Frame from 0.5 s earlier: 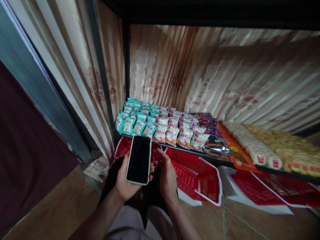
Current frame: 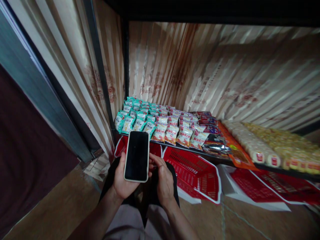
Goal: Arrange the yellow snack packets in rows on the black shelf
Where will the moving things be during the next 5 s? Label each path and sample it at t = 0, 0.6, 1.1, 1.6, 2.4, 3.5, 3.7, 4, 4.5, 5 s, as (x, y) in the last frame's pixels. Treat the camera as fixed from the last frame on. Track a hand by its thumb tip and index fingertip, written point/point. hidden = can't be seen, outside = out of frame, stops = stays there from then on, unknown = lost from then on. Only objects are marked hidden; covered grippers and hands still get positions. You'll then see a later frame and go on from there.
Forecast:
smartphone in a pale case: (137, 157) (141, 158) (142, 159) stops
left hand: (126, 153)/(143, 154) (130, 154)/(146, 155) (130, 153)/(150, 156) (131, 154)/(152, 157) (132, 155)/(149, 157) (131, 155)/(148, 156) (131, 156)/(148, 157) (131, 156)/(148, 156) (131, 156)/(148, 157) (130, 156)/(150, 158)
right hand: (161, 165)/(150, 156) (162, 165)/(152, 157) (167, 165)/(159, 154) (183, 176)/(162, 161) (164, 187)/(143, 171) (160, 185)/(141, 170) (160, 185)/(141, 170) (158, 186)/(140, 170) (157, 188)/(140, 171) (155, 187)/(139, 171)

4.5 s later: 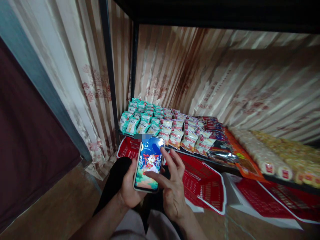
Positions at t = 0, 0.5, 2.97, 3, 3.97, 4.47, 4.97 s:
smartphone in a pale case: (149, 164) (148, 164) (147, 160) (147, 160) (145, 159) stops
left hand: (137, 158)/(154, 161) (136, 158)/(156, 161) (135, 156)/(152, 154) (135, 156)/(152, 154) (133, 154)/(153, 153) stops

